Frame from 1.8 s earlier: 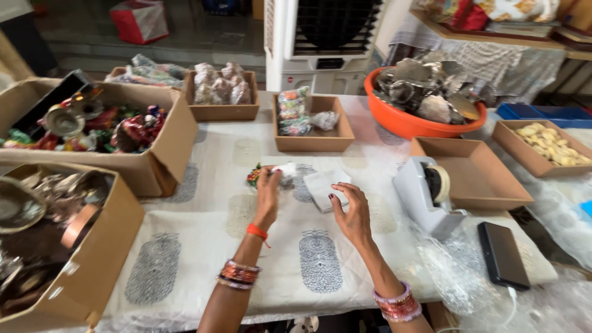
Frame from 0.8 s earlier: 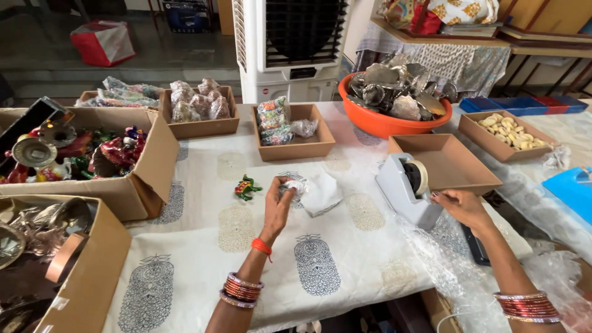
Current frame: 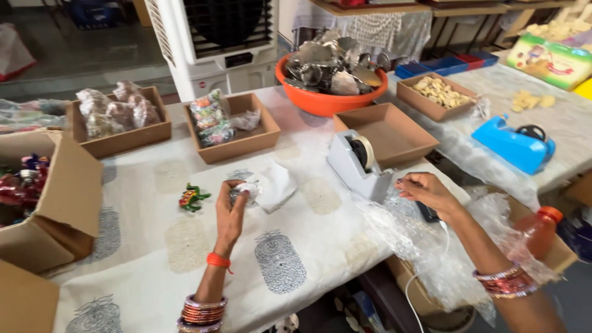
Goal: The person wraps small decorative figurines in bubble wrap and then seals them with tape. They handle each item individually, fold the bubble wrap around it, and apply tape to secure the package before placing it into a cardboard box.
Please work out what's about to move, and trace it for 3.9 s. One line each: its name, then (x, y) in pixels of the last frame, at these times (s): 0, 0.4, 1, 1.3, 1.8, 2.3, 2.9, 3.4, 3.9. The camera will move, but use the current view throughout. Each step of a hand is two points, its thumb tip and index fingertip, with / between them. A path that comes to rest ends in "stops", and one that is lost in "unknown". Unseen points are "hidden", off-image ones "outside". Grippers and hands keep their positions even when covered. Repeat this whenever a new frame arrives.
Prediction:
small figurine in bubble wrap: (245, 192) (249, 192) (252, 195) (253, 195) (247, 191) (253, 192) (257, 191) (261, 193) (262, 193)
left hand: (245, 194)/(244, 187) (247, 194)/(246, 189) (252, 196)/(251, 189) (254, 196)/(253, 190) (244, 190)/(241, 177) (251, 186)/(254, 184) (259, 194)/(263, 183) (265, 195)/(266, 184) (263, 196)/(264, 181)
right hand: (401, 183)/(397, 188) (397, 187)/(394, 193) (389, 188)/(386, 193) (382, 193)/(380, 197) (400, 198)/(404, 196) (304, 203)/(299, 201) (272, 188)/(270, 191) stops

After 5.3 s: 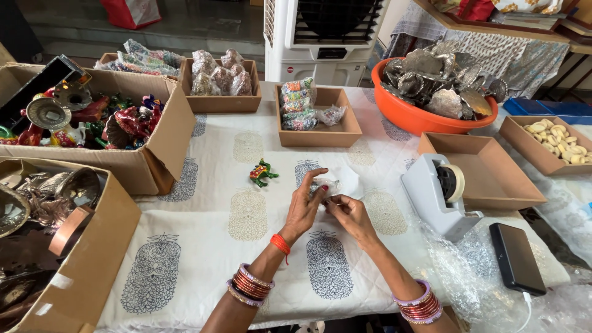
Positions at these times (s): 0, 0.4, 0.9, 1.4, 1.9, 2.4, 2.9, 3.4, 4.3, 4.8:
small figurine in bubble wrap: (323, 190) (331, 192) (333, 193) (333, 195) (330, 192) (325, 188) (326, 190) (325, 195) (332, 194) (333, 195)
left hand: (325, 189)/(327, 172) (326, 196)/(333, 176) (330, 198)/(336, 180) (332, 198)/(337, 185) (329, 193)/(333, 182) (326, 186)/(327, 178) (321, 182)/(306, 170) (323, 185)/(313, 175) (331, 209)/(324, 199) (331, 202)/(330, 188)
right hand: (330, 203)/(325, 202) (331, 203)/(325, 203) (330, 204)/(327, 203) (331, 206)/(326, 208) (332, 204)/(327, 204) (330, 198)/(325, 203) (330, 202)/(343, 171) (336, 196)/(332, 184) (335, 200)/(334, 190) (336, 199)/(337, 191)

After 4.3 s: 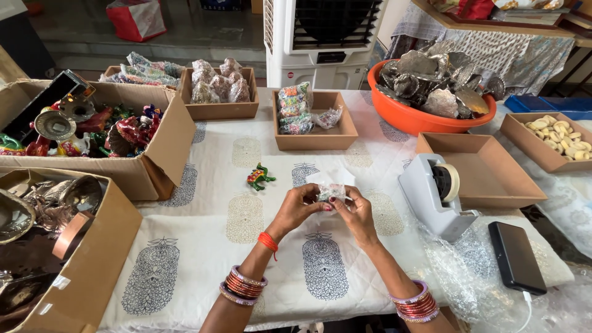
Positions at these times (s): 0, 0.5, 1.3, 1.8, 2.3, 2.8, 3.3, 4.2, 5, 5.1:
small figurine in bubble wrap: (330, 194) (331, 196) (330, 204) (316, 201) (321, 194) (323, 197) (321, 200) (323, 197) (314, 194) (312, 193)
left hand: (329, 209)/(322, 200) (328, 203)/(328, 189) (326, 199)/(331, 192) (309, 194)/(324, 187) (315, 191)/(322, 184) (326, 205)/(328, 184) (317, 194)/(322, 193) (321, 204)/(323, 188) (314, 201)/(319, 180) (307, 192)/(316, 178)
right hand: (333, 201)/(332, 191) (334, 199)/(335, 191) (332, 202)/(330, 195) (332, 209)/(321, 199) (332, 200)/(333, 188) (332, 199)/(332, 191) (328, 203)/(329, 193) (327, 205)/(325, 187) (328, 209)/(314, 193) (330, 209)/(312, 195)

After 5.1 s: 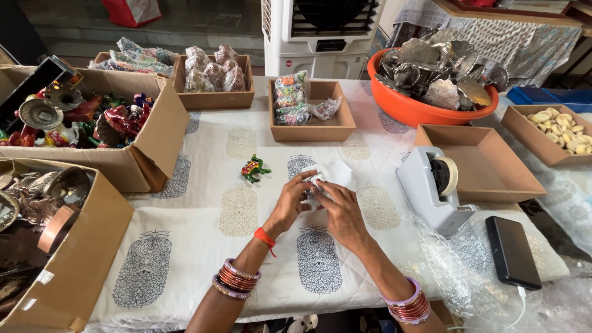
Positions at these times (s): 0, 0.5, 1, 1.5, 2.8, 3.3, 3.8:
right hand: (331, 205)/(314, 189) (330, 206)/(315, 193) (333, 199)/(320, 194) (376, 217)/(370, 210) (474, 199)/(469, 199) (467, 222)/(460, 224) (460, 221)/(454, 224)

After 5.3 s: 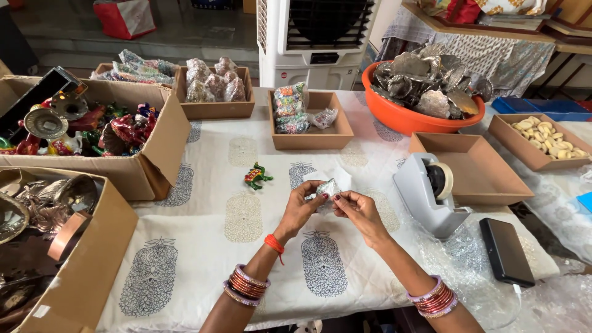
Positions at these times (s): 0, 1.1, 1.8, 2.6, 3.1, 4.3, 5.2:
left hand: (324, 197)/(325, 184) (326, 199)/(326, 186) (330, 210)/(332, 189) (327, 202)/(327, 185) (323, 197)/(321, 183) (316, 191)/(315, 181) (320, 193)/(319, 186)
right hand: (338, 200)/(333, 200) (336, 201)/(332, 202) (338, 202)/(335, 207) (335, 199)/(332, 202) (331, 200)/(331, 202) (321, 215)/(329, 188) (323, 217)/(329, 184)

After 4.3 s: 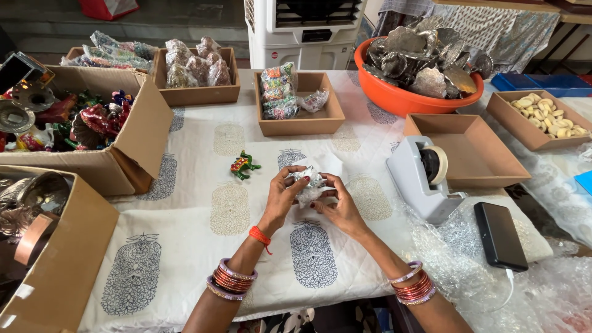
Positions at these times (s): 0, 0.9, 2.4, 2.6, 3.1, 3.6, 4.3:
small figurine in bubble wrap: (309, 185) (311, 189) (323, 185) (324, 183) (328, 175) (318, 108) (317, 89)
left hand: (306, 180)/(305, 170) (310, 182)/(309, 174) (313, 183)/(312, 177) (315, 183)/(311, 174) (316, 187)/(317, 180) (325, 202)/(321, 199) (318, 198)/(319, 200)
right hand: (311, 205)/(319, 176) (314, 207)/(319, 173) (325, 198)/(323, 197) (325, 196)/(322, 192) (332, 183)/(328, 180) (322, 113)/(327, 96) (316, 94)/(316, 79)

